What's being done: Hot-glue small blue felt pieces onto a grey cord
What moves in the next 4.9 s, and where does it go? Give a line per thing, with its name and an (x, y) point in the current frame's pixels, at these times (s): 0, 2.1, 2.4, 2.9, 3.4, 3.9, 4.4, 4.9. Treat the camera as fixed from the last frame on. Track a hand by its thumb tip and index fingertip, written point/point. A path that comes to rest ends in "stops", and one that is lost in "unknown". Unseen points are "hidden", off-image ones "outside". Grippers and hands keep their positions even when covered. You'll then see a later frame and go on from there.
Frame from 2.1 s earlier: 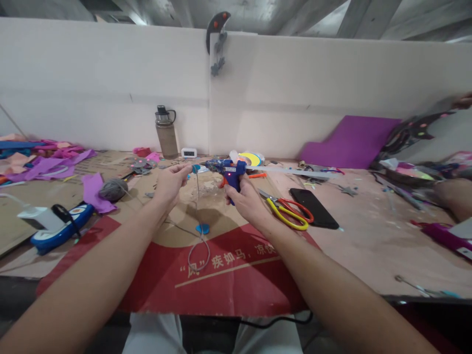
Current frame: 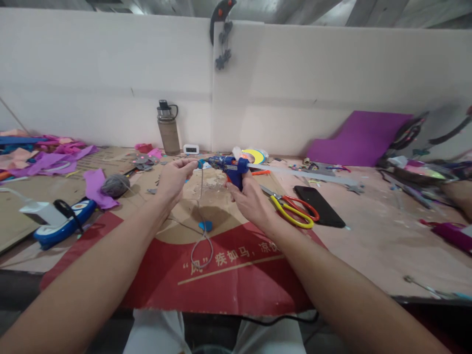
blue hot glue gun: (233, 169) (235, 169) (236, 169) (236, 170) (239, 188) (233, 187) (226, 185) (226, 185)
small blue felt piece: (201, 164) (200, 162) (200, 161) (197, 160) (209, 169) (211, 170) (214, 171) (216, 174)
grey cord: (204, 223) (203, 222) (203, 222) (203, 222) (205, 224) (230, 217) (231, 218) (212, 240)
left hand: (199, 161)/(199, 164) (198, 161)/(196, 163) (197, 160)/(195, 162) (196, 158)/(192, 162) (204, 168)/(205, 168) (210, 168)/(210, 168) (212, 168)/(210, 169) (216, 170)/(212, 171)
right hand: (229, 181)/(229, 178) (229, 181)/(229, 183) (229, 182)/(231, 184) (229, 182)/(229, 180) (237, 180)/(240, 185) (217, 177)/(223, 172) (224, 170)/(224, 177) (223, 171)/(223, 177)

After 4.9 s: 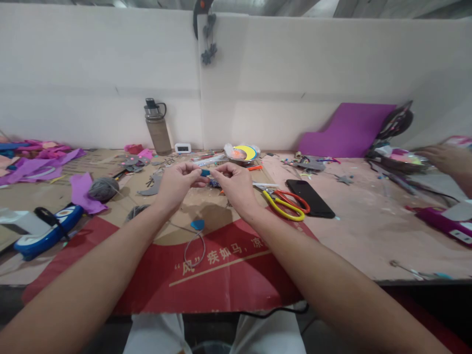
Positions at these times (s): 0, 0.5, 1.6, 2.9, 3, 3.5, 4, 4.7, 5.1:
blue hot glue gun: (214, 183) (214, 183) hidden hidden hidden hidden hidden (218, 187) (227, 185)
small blue felt piece: (205, 173) (206, 174) (209, 183) (209, 183) (208, 182) (208, 182) (210, 182) (185, 160) (185, 163)
grey cord: (203, 240) (202, 240) (203, 241) (203, 243) (204, 242) (204, 241) (204, 241) (202, 220) (202, 216)
left hand: (204, 169)/(201, 170) (206, 170)/(203, 172) (209, 177)/(207, 182) (206, 181)/(208, 184) (204, 178)/(205, 182) (209, 178)/(208, 182) (213, 178)/(211, 181) (184, 158)/(182, 159) (186, 159)/(183, 162)
right hand: (212, 170)/(212, 175) (212, 171)/(210, 172) (213, 178)/(213, 181) (212, 181)/(212, 179) (213, 180)/(213, 175) (213, 177)/(212, 182) (214, 178)/(213, 181) (218, 180)/(219, 188) (224, 196)/(228, 196)

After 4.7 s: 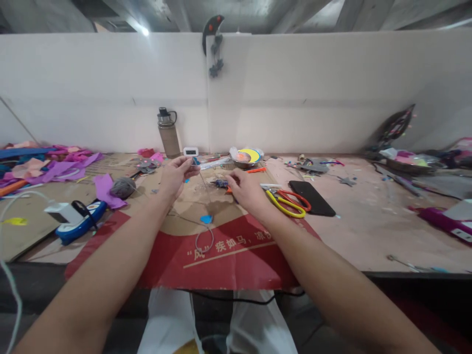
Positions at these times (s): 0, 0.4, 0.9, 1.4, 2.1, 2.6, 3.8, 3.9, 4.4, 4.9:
blue hot glue gun: (225, 184) (233, 184) (233, 163) (228, 166) (228, 167) (228, 167) hidden hidden hidden hidden
small blue felt piece: (196, 161) (196, 163) (197, 165) (197, 163) (199, 162) (199, 164) (213, 173) (214, 173) stops
grey cord: (210, 214) (211, 212) (210, 212) (210, 213) (211, 213) (211, 213) (219, 204) (220, 203) (213, 233) (213, 233)
left hand: (195, 159)/(193, 160) (197, 160)/(194, 162) (197, 160)/(195, 164) (198, 159)/(197, 163) (198, 160)/(197, 162) (199, 160)/(198, 163) (211, 174)/(214, 172) (212, 173)/(213, 172) (217, 171)/(217, 171) (217, 172)/(215, 175)
right hand: (225, 179)/(226, 186) (230, 194)/(233, 195) (227, 177)/(226, 167) (224, 181)/(221, 172) (223, 180)/(221, 168) (223, 181)/(221, 170) (215, 180)/(223, 173) (217, 179)/(223, 174) (221, 172)/(222, 177) (220, 174)/(220, 181)

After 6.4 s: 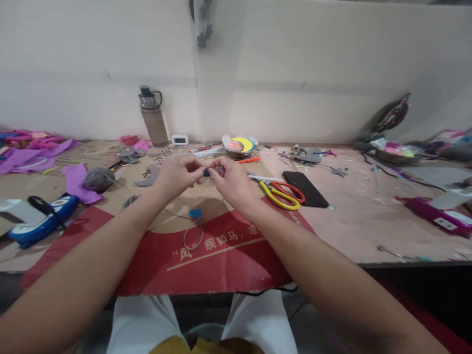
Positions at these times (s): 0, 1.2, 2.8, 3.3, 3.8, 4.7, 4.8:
blue hot glue gun: hidden hidden (233, 158) (223, 152) (220, 155) stops
small blue felt piece: (206, 173) (209, 172) (184, 147) (185, 150) stops
grey cord: (202, 231) (202, 230) (193, 210) stops
left hand: (206, 170)/(207, 173) (209, 165)/(210, 173) (178, 145)/(179, 150) (180, 149)/(180, 154) (182, 147)/(182, 153) stops
right hand: (210, 170)/(210, 170) (212, 166)/(211, 171) (230, 171)/(230, 168) (215, 168)/(213, 160) (213, 171)/(211, 159) stops

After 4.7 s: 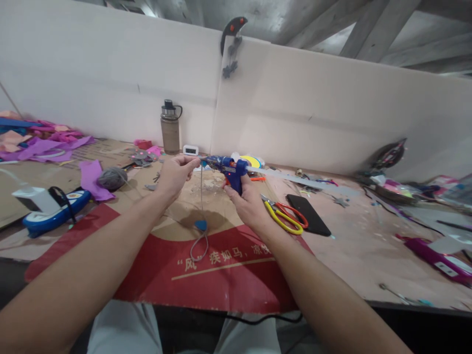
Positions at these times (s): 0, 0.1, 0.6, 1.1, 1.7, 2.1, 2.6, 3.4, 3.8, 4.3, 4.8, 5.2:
blue hot glue gun: (234, 171) (233, 171) (234, 170) (233, 171) (237, 175) (223, 184) stops
small blue felt piece: (204, 163) (203, 163) (203, 162) (204, 162) (203, 160) (214, 167) (218, 170) (219, 171) (220, 173) (223, 176) stops
grey cord: (204, 220) (203, 220) (204, 219) (203, 218) (203, 218) (205, 213) (220, 209) (222, 210) (225, 211) (229, 212) stops
left hand: (201, 159)/(200, 162) (200, 159)/(200, 162) (200, 159)/(200, 162) (200, 159)/(200, 162) (198, 158)/(198, 160) (211, 168)/(212, 167) (213, 167)/(212, 169) (216, 169)/(213, 172) (220, 171)/(215, 174) (224, 171)/(224, 174) (221, 177)/(219, 179) (222, 178)/(219, 181)
right hand: (226, 185)/(224, 175) (226, 185)/(224, 175) (225, 184)/(224, 174) (225, 184)/(224, 174) (232, 185)/(233, 185) (224, 177)/(234, 174) (221, 173)/(223, 176) (219, 172)/(223, 183) (220, 173)/(223, 171) (226, 174)/(225, 178) (222, 177)/(221, 180) (221, 178)/(223, 184)

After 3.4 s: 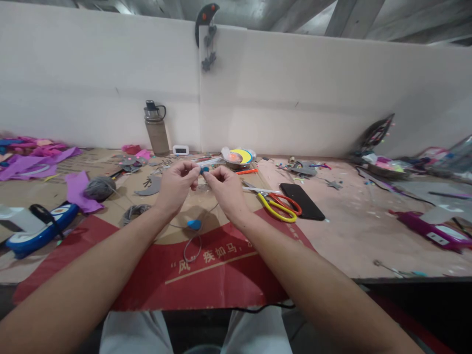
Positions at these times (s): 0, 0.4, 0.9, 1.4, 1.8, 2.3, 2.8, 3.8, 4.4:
small blue felt piece: (204, 170) (205, 172) (209, 175) (208, 175) (208, 176) (214, 176) (212, 175) (159, 159) (140, 156)
grey cord: (212, 209) (214, 210) (219, 210) (218, 212) (219, 213) (200, 238) (200, 238) (214, 209) (200, 127)
left hand: (201, 168)/(199, 172) (204, 170)/(201, 173) (208, 170)/(210, 172) (207, 176)/(206, 178) (208, 177)/(205, 180) (212, 175)/(210, 180) (211, 176)/(208, 178) (156, 158)/(156, 159) (139, 155)/(137, 155)
right hand: (204, 171)/(210, 181) (206, 172)/(209, 169) (212, 173)/(212, 176) (208, 176)/(208, 179) (207, 177)/(211, 182) (213, 177)/(217, 181) (210, 177)/(214, 181) (202, 182)/(200, 188) (230, 122)/(223, 127)

